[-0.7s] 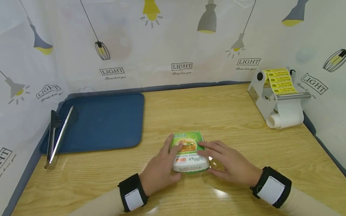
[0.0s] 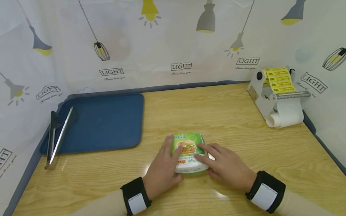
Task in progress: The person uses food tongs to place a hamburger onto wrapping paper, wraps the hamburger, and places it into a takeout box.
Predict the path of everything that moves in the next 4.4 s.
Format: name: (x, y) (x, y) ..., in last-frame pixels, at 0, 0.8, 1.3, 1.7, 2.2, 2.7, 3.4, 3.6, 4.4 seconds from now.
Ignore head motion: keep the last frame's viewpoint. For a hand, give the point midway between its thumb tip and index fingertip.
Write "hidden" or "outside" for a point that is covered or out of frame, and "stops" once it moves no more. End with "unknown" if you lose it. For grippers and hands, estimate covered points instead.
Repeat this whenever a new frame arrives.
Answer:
left hand: (180, 157) (184, 150) (184, 150) (183, 149) (183, 148) (183, 149) (186, 149) stops
right hand: (199, 160) (201, 149) (190, 149) (190, 146) (190, 146) (190, 147) (200, 146) (200, 145) (194, 152)

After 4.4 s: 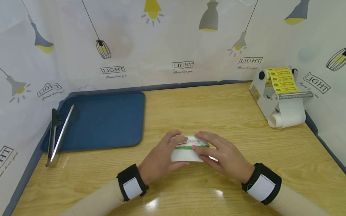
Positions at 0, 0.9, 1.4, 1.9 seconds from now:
right hand: (195, 152) (195, 149) (200, 138) (198, 142)

